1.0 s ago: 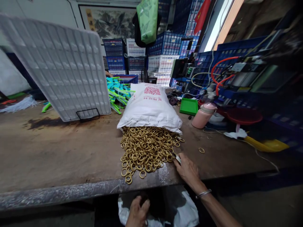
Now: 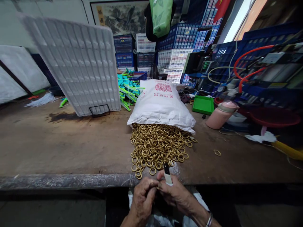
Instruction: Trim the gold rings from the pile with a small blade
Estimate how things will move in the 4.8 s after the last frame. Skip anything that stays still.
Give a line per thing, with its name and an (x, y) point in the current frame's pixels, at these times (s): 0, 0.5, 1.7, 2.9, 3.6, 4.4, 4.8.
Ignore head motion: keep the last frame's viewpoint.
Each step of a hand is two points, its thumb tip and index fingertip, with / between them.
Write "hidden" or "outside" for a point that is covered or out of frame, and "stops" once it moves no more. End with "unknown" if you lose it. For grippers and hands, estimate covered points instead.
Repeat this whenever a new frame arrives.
small blade with white handle: (168, 175) (163, 180) (166, 178) (157, 180) (157, 171) stops
gold ring: (158, 185) hidden (154, 180) (152, 188) (151, 197) (148, 208) (145, 200)
left hand: (156, 186)/(163, 188) (154, 184)/(158, 189) (155, 179)/(154, 186) (154, 189)/(154, 196) (158, 201)/(156, 205) (151, 186)/(155, 195) (144, 180)/(150, 183)
right hand: (158, 181)/(159, 180) (154, 179)/(159, 186) (159, 176)/(159, 183) (169, 182)/(161, 178) (158, 173)/(156, 171) (160, 172)/(156, 171) (162, 174)/(158, 173)

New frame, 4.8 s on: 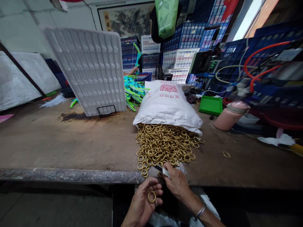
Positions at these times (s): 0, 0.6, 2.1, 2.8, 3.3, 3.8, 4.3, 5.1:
small blade with white handle: (163, 171) (164, 175) (161, 178) (162, 179) (168, 173) (166, 174) (164, 178) (164, 179)
left hand: (150, 178)/(157, 181) (157, 173)/(158, 179) (159, 174)/(158, 181) (159, 175)/(157, 183) (158, 176)/(158, 184) (157, 176)/(158, 186) (155, 175)/(156, 186) (159, 179)/(159, 188)
right hand: (167, 173)/(164, 172) (160, 174)/(161, 177) (167, 184)/(159, 179) (168, 185)/(160, 181) (169, 176)/(164, 176) (158, 170)/(159, 180) (156, 174)/(157, 182) (161, 179)/(159, 184)

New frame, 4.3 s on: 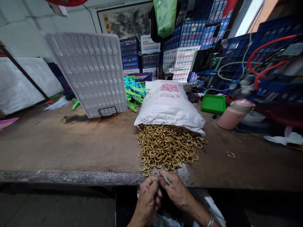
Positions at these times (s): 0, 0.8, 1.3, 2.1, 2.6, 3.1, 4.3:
small blade with white handle: (167, 180) (167, 180) (170, 178) (176, 170) (170, 166) (182, 167) (177, 171)
gold ring: (158, 180) (159, 182) (159, 182) (158, 184) (152, 195) (156, 186) hidden
gold ring: hidden hidden hidden (166, 166) (166, 166) (173, 167) (168, 172)
left hand: (157, 177)/(159, 188) (162, 181)/(162, 190) (158, 179)/(158, 188) (157, 179)/(158, 183) (155, 178)/(156, 185) (161, 172)/(161, 172) (169, 173)/(165, 176)
right hand: (158, 176)/(160, 184) (164, 181)/(162, 186) (164, 182)/(161, 185) (175, 171)/(170, 165) (173, 168)/(168, 166) (174, 163)/(173, 165) (169, 168)/(169, 172)

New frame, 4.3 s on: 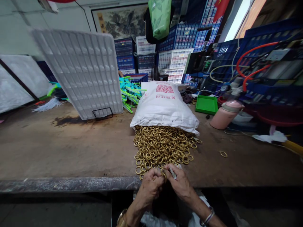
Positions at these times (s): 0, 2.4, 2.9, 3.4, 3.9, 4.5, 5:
small blade with white handle: (172, 173) hidden (177, 160) (178, 160) (179, 173) (174, 186) (171, 186)
gold ring: hidden hidden (170, 169) (172, 171) (171, 176) (172, 187) (169, 188)
left hand: (165, 175)/(161, 179) (153, 158)/(155, 149) (171, 173)/(175, 166) (172, 170)/(171, 175) (175, 178)/(174, 187) (173, 183)/(170, 188) (171, 185)/(170, 194)

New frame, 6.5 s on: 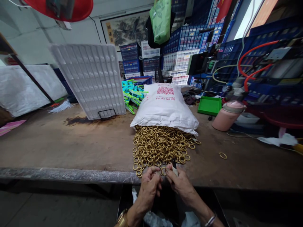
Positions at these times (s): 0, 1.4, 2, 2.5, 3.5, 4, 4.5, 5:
small blade with white handle: (175, 169) (163, 177) (165, 170) (150, 175) (151, 173) (153, 174) (159, 171) (159, 174)
gold ring: (164, 171) (157, 177) (152, 201) (149, 208) hidden hidden hidden hidden
gold ring: hidden hidden hidden hidden hidden hidden (155, 172) (147, 173)
left hand: (161, 171)/(161, 171) (158, 171)/(159, 180) (156, 185)/(158, 196) (151, 190)/(153, 202) (141, 178)/(141, 174) (139, 173)/(141, 173) (134, 166)/(134, 171) (142, 171)/(145, 173)
right hand: (165, 168)/(168, 174) (165, 180)/(161, 180) (169, 173)/(165, 173) (155, 178)/(152, 171) (158, 176)/(154, 172) (159, 176)/(155, 175) (160, 172)/(158, 173) (154, 171)/(149, 169)

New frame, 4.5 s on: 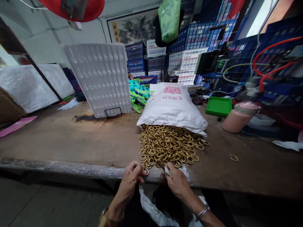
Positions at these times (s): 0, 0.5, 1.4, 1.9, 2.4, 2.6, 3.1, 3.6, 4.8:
small blade with white handle: (167, 170) (167, 173) (163, 174) (169, 172) (168, 172) (168, 172) (167, 172) (168, 170) (161, 173)
gold ring: (162, 171) (155, 172) (157, 175) (158, 174) (159, 174) (160, 175) (159, 178) (159, 176) (156, 175)
left hand: (142, 164)/(143, 168) (151, 169)/(153, 172) (158, 173)/(159, 176) (156, 171)/(157, 175) (158, 174)/(160, 179) (157, 179)/(161, 183) (158, 182)/(162, 186) (159, 174)/(160, 179) (160, 175)/(160, 181)
right hand: (168, 172)/(165, 172) (162, 170)/(157, 168) (163, 175)/(157, 172) (162, 169)/(160, 172) (162, 169)/(161, 173) (163, 171)/(163, 175) (164, 173)/(164, 176) (164, 171)/(161, 173) (159, 174)/(156, 176)

